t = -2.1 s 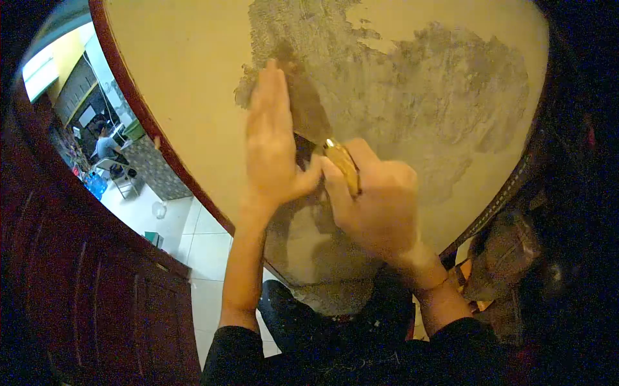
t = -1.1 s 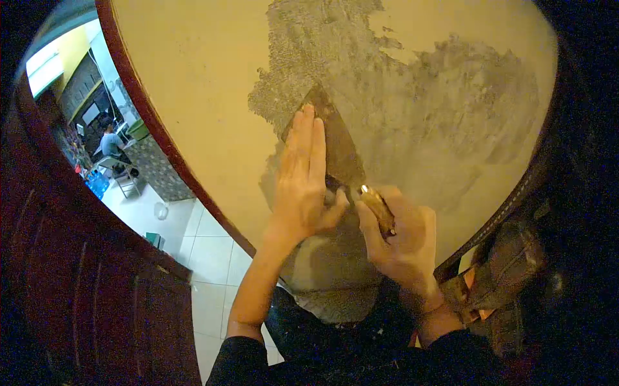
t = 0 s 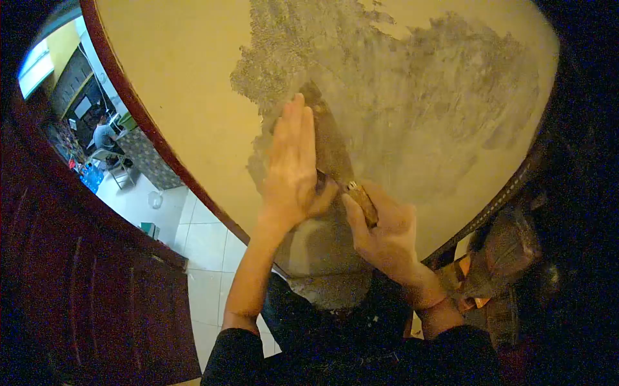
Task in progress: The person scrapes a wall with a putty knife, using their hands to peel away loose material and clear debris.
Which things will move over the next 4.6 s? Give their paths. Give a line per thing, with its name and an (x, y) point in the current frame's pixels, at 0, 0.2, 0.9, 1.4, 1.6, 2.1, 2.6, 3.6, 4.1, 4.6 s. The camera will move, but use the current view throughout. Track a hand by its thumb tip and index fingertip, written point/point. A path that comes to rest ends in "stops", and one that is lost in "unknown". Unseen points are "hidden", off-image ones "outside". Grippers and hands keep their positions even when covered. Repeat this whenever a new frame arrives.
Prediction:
wide putty knife with wooden handle: (334, 157) (321, 153) (323, 154) (313, 133) (327, 146) (335, 143) (320, 129) (321, 117) (324, 110) (327, 108)
left hand: (328, 175)/(303, 108) (323, 170)/(294, 101) (314, 171)/(299, 98) (307, 151)/(286, 74) (313, 158)/(305, 87) (322, 169)/(296, 115) (316, 162)/(286, 104) (321, 156)/(286, 90) (323, 151)/(288, 80) (324, 149)/(286, 77)
right hand: (344, 201)/(352, 191) (338, 194)/(347, 187) (337, 199)/(345, 193) (327, 180)/(334, 173) (339, 189)/(347, 181) (357, 194)/(361, 177) (343, 186)/(342, 161) (348, 170)/(355, 144) (352, 163)/(358, 138) (357, 164)/(360, 138)

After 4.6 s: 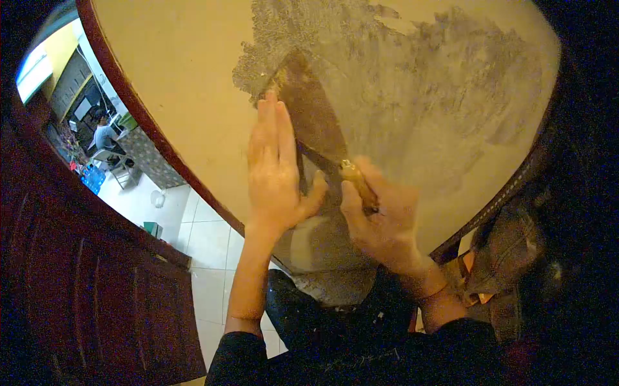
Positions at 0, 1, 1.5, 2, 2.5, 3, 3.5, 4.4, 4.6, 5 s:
wide putty knife with wooden handle: (318, 133) (311, 130) (308, 130) (311, 130) (302, 118) (308, 127) (297, 127) (301, 133) (287, 122) (283, 123)
left hand: (317, 169)/(279, 104) (312, 169)/(271, 103) (309, 159)/(267, 95) (309, 171)/(273, 100) (311, 159)/(265, 88) (306, 160)/(264, 92) (303, 162)/(261, 93) (301, 167)/(263, 95) (293, 156)/(251, 85) (287, 154)/(247, 85)
right hand: (346, 188)/(350, 163) (340, 186)/(346, 156) (340, 182)/(344, 154) (335, 185)/(339, 157) (337, 174)/(341, 145) (330, 176)/(334, 148) (328, 178)/(333, 151) (324, 186)/(333, 157) (317, 180)/(326, 151) (312, 179)/(319, 150)

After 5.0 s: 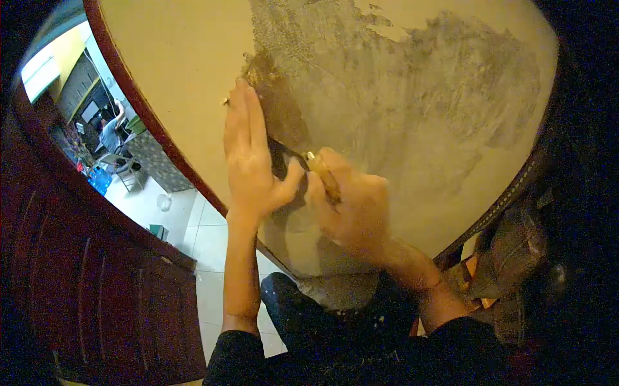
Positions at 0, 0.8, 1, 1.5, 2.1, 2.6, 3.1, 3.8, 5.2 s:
wide putty knife with wooden handle: (286, 127) (292, 133) (291, 126) (289, 127) (293, 131) (286, 129) (282, 117) (282, 123) (312, 180)
left hand: (291, 156)/(253, 91) (295, 157)/(253, 91) (295, 156)/(253, 92) (295, 165)/(260, 99) (300, 168)/(267, 102) (293, 161)/(258, 93) unknown
right hand: (314, 180)/(320, 153) (310, 175)/(314, 161) (316, 177)/(321, 161) (304, 168)/(310, 151) (315, 179)/(322, 161) (303, 175)/(310, 159) (306, 170)/(311, 156) (303, 172)/(310, 156) (326, 217)/(331, 204)

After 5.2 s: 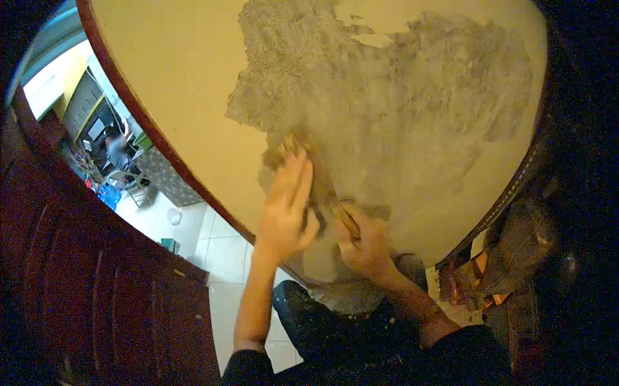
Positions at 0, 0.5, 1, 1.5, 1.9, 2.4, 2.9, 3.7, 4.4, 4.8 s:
wide putty knife with wooden handle: (320, 185) (373, 251) (366, 239) (357, 238) (357, 249) (369, 247) (371, 233) (402, 126) (387, 110) (387, 102)
left hand: (306, 210)/(309, 164) (263, 279)/(258, 275) (253, 314)/(250, 315) (267, 255)/(277, 255) (354, 251)/(348, 264) (371, 248)/(370, 251) (368, 229)/(371, 237) (401, 119)/(390, 156) (383, 94)/(369, 128) (379, 82)/(364, 123)
right hand: (336, 221)/(340, 208) (395, 277)/(396, 269) (388, 262)/(390, 257) (378, 272)/(378, 262) (380, 284)/(381, 270) (387, 285)/(388, 268) (389, 301)/(392, 284) (381, 220)/(414, 171) (367, 200)/(386, 147) (367, 198)/(385, 142)

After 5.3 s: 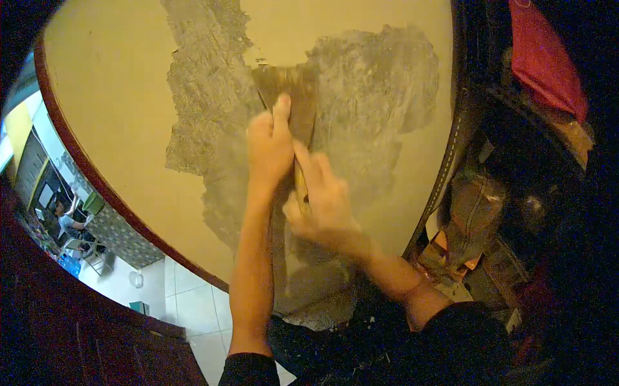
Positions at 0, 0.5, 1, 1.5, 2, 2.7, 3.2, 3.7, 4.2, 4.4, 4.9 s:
wide putty knife with wooden handle: (292, 110) (291, 85) (294, 114) (303, 101) (312, 116) (283, 268) (292, 272) (278, 280) (313, 275) (311, 277) (307, 286)
left hand: (283, 93)/(281, 130) (283, 75)/(287, 113) (285, 102)/(284, 143) (298, 89)/(294, 129) (306, 104)/(303, 145) (276, 265)/(281, 283) (286, 276)/(280, 262) (270, 282)/(264, 269) (304, 277)/(303, 268) (298, 275)/(302, 270) (266, 286)/(289, 272)
right hand: (296, 194)/(300, 141) (295, 178)/(299, 121) (300, 202)/(301, 147) (303, 189)/(312, 134) (319, 199)/(321, 150) (318, 307)/(311, 276) (320, 293)/(317, 272) (317, 292)/(314, 276) (339, 307)/(349, 298) stops

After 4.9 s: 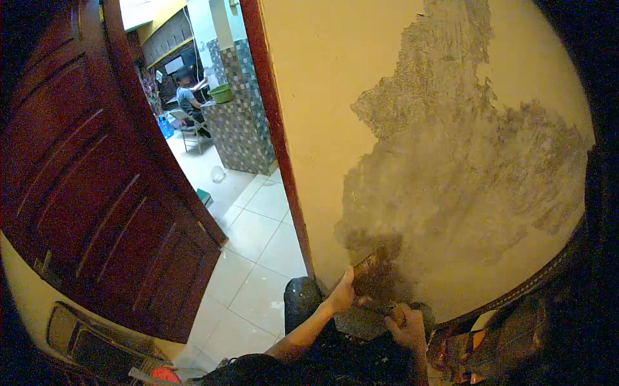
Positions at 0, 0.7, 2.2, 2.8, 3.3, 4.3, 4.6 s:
wide putty knife with wooden handle: (377, 287) (382, 280) (487, 206) (503, 173) (510, 157) (480, 209) (473, 210)
left hand: (347, 262)/(372, 264) (356, 262)/(353, 270) (478, 165)/(464, 185) (497, 141)/(483, 159) (503, 129)/(490, 149) (472, 162)/(463, 178) (458, 153)/(450, 173)
right hand: (385, 320)/(400, 320) (392, 314)/(405, 316) (466, 264)/(467, 250) (486, 220)/(474, 220) (485, 217)/(474, 218) (453, 263)/(455, 258) (446, 265)/(450, 258)

